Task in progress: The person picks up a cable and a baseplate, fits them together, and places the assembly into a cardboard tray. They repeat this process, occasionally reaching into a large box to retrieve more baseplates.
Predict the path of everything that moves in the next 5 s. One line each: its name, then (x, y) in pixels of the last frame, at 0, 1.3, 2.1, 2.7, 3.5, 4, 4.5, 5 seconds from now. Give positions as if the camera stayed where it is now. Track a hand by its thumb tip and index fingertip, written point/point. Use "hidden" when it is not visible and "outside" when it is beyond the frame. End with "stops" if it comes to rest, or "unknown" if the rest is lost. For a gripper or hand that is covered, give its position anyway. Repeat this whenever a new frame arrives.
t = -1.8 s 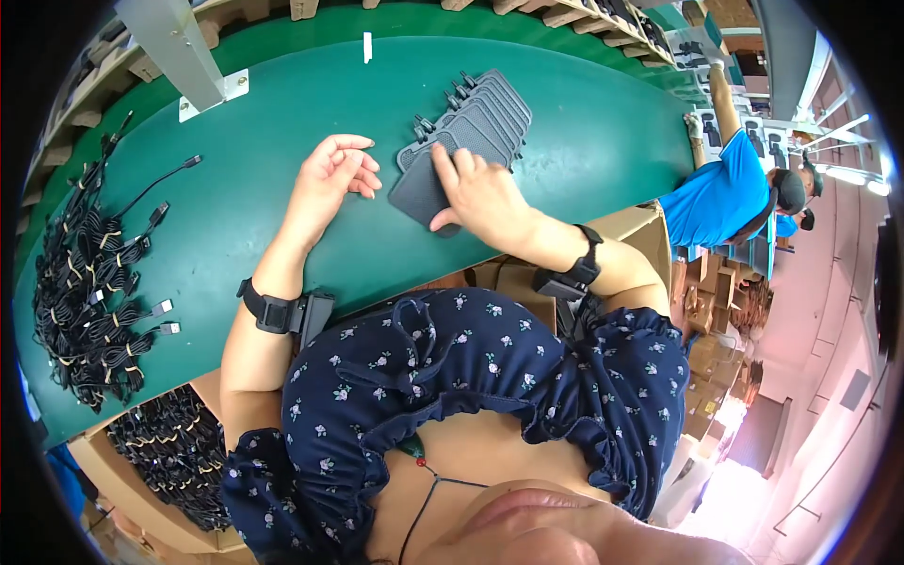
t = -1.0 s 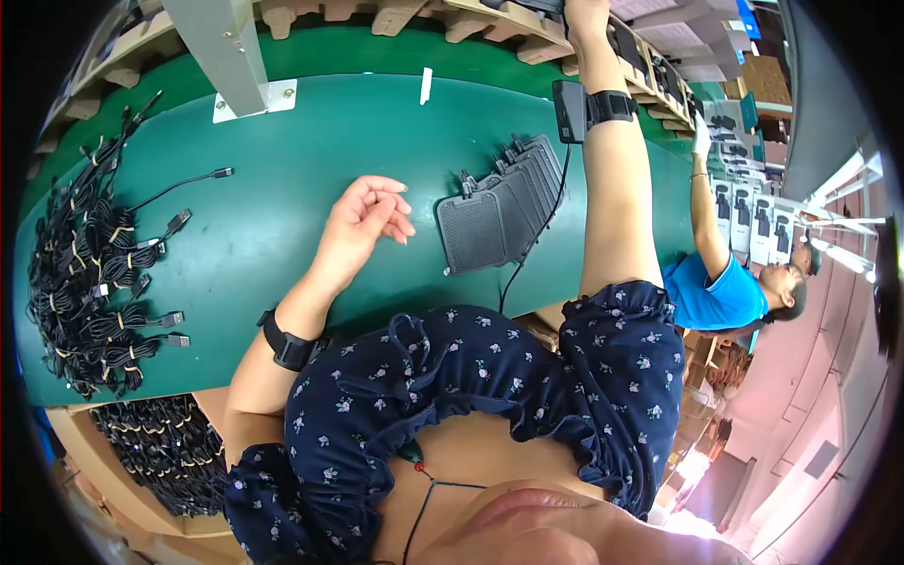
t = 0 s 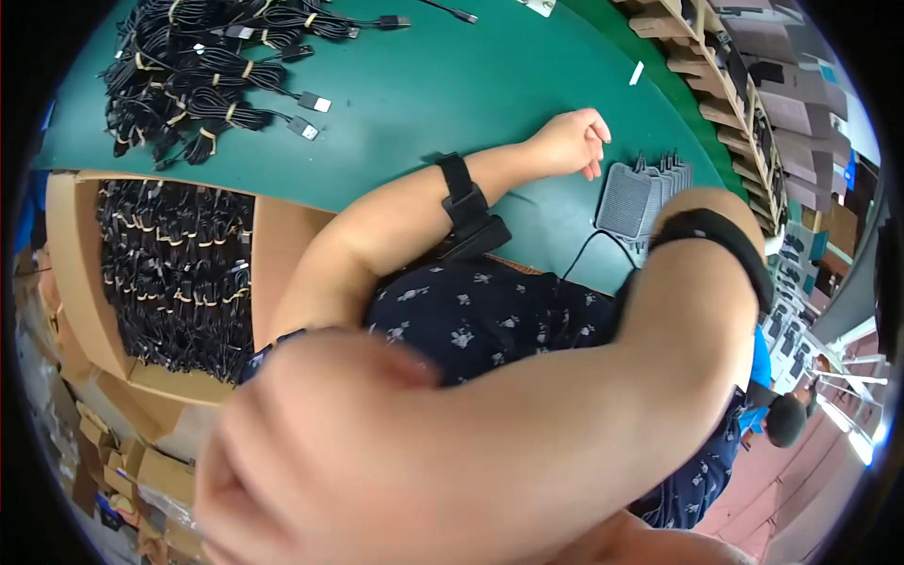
bundled black USB cable: hidden (516, 51) (581, 158) (676, 130) hidden hidden hidden hidden
left hand: (590, 142)/(601, 138) (602, 163)/(606, 157) (603, 138)/(593, 172) (602, 157)/(593, 167) (580, 167)/(587, 169) (584, 163)/(589, 165) (586, 149)/(590, 153) (584, 153)/(588, 157)
right hand: (369, 476)/(326, 511) (522, 61)/(518, 32) (608, 152)/(637, 117) (678, 148)/(692, 131) (729, 53)/(741, 63) (734, 75)/(739, 75) (734, 92)/(745, 85) (620, 227)/(615, 188)

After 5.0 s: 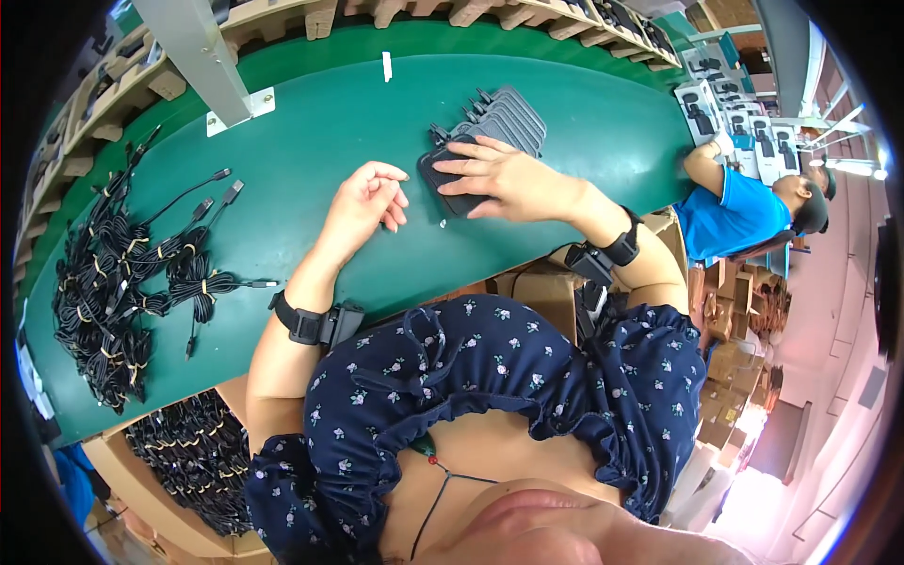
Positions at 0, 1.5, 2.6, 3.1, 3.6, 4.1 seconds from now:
black square baseplate: (455, 178) outside stops
bundled black USB cable: (189, 251) (197, 253) (384, 195) outside outside hidden
left hand: (397, 182)/(406, 180) (418, 188)/(420, 186) (375, 158)/(395, 171) (369, 152)/(366, 138) (374, 166)/(369, 147) (374, 171)/(369, 150)
right hand: (483, 209)/(447, 184) (213, 254)/(191, 242) (415, 176)/(365, 154) outside outside outside

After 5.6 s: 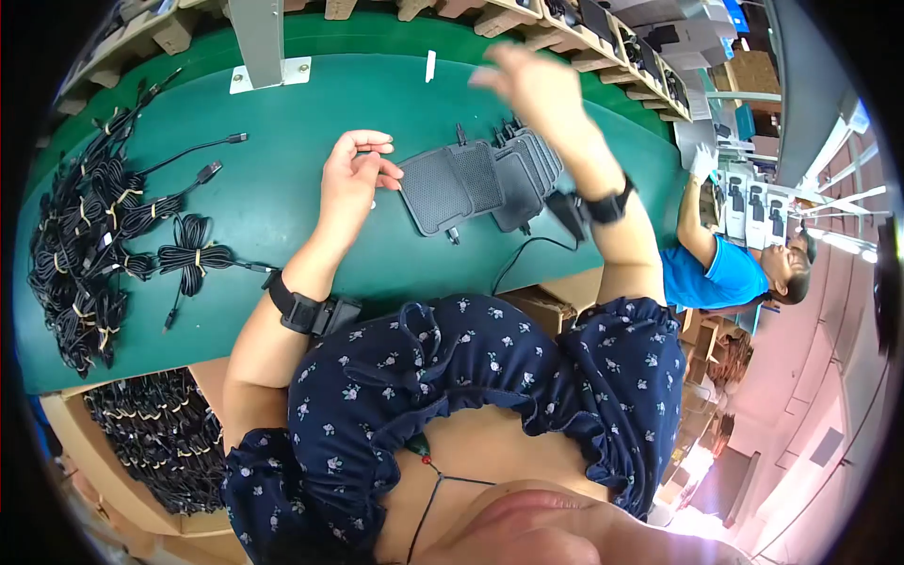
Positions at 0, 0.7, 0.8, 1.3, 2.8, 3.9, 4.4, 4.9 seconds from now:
black square baseplate: (435, 191) (509, 10) (525, 1) outside outside stops
bundled black USB cable: (205, 257) (205, 257) (205, 257) (205, 257) (396, 105) outside outside outside
left hand: (379, 153)/(388, 139) (381, 159)/(393, 146) (385, 160)/(397, 147) (385, 166)/(394, 150) (388, 127)/(392, 95) (403, 160)/(394, 135) (402, 171)/(400, 148) (399, 172)/(400, 152)
right hand: (481, 79)/(499, 58) (533, 9)/outside outside outside (410, 136)/(402, 92) outside outside outside

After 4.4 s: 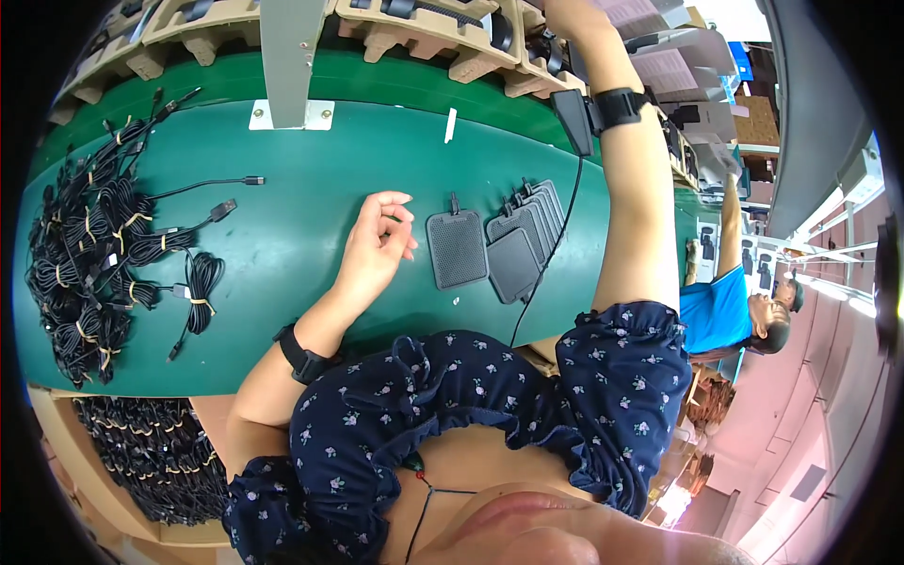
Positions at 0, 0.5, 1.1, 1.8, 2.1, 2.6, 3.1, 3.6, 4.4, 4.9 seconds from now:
black square baseplate: (458, 249) (458, 249) (458, 249) (449, 234) (453, 134) (522, 29) (537, 39) (548, 37) stops
bundled black USB cable: (203, 294) (203, 294) (203, 294) (203, 294) (203, 294) (203, 294) (203, 294) (203, 294) (367, 140) (382, 191)
left hand: (408, 224)/(409, 200) (406, 224)/(408, 204) (404, 228)/(410, 211) (396, 198)/(401, 188) (392, 198)/(398, 190) (406, 221)/(414, 209) (405, 227)/(414, 215) (416, 210)/(423, 206) (442, 201)/(438, 170) (420, 203)/(427, 188)
right hand: (546, 17)/(556, 16) (533, 19)/(545, 11) (554, 31)/(560, 31) (455, 275)/(424, 219) (494, 142)/(478, 119) outside (551, 0)/outside (344, 73)/(338, 53) (373, 127)/(364, 139) (395, 212)/(395, 179)

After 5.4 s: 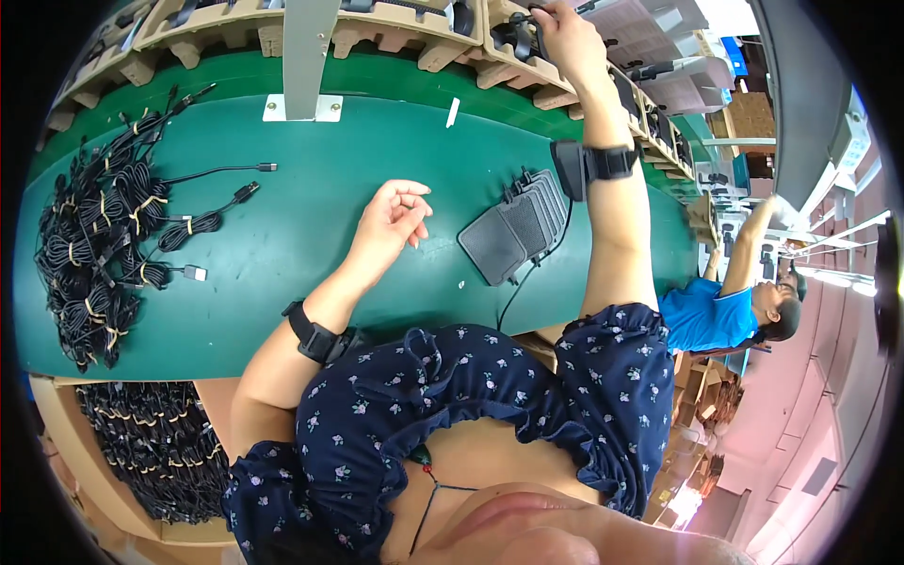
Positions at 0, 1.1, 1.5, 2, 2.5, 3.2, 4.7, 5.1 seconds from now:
black square baseplate: (492, 246) (492, 246) (492, 246) (474, 156) (477, 12) (522, 27) stops
bundled black USB cable: (188, 229) (188, 229) (188, 229) (188, 229) (188, 229) (182, 223) (513, 20) outside
left hand: (426, 209)/(428, 193) (425, 212)/(431, 200) (415, 198)/(419, 187) (411, 196)/(415, 188) (420, 209)/(425, 196) (432, 178)/(442, 187) (419, 190)/(432, 193) (432, 204)/(439, 207)
right hand: (541, 12)/(551, 9) (518, 20)/(516, 25) (488, 200)/(514, 155) (476, 129)/(491, 113) outside (202, 230)/(187, 194) (510, 28)/(522, 12) outside

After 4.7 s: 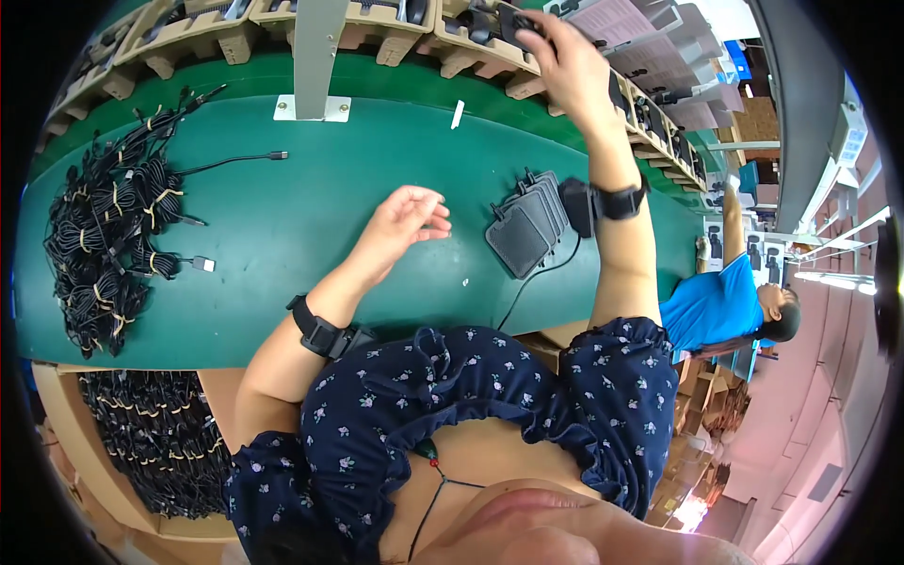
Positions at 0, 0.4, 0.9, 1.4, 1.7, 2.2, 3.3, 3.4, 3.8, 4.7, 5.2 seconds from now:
black square baseplate: (517, 242) (517, 242) (517, 242) (517, 242) (517, 242) (526, 247) (486, 130) (498, 116) (485, 11) stops
bundled black USB cable: (521, 27) (491, 4) hidden hidden hidden hidden hidden hidden hidden hidden hidden
bundled black USB cable: hidden hidden hidden hidden hidden hidden hidden hidden hidden (142, 196) (266, 207)
left hand: (429, 195)/(442, 198) (442, 209)/(449, 212) (445, 215)/(452, 215) (445, 219)/(451, 215) (448, 215)/(455, 210) (437, 211)/(443, 206) (422, 205)/(433, 207) (422, 205)/(433, 206) (428, 210)/(437, 210) (443, 201)/(456, 203) (440, 200)/(449, 196)
right hand: (519, 35)/(531, 20) (502, 0)/(506, 1) (483, 1)/(491, 3) (489, 7)/(491, 6) (506, 13)/(505, 19) (527, 281)/(518, 210) (504, 142)/(493, 122) (525, 110)/(513, 91) outside (177, 190)/(143, 203) (294, 222)/(279, 194)

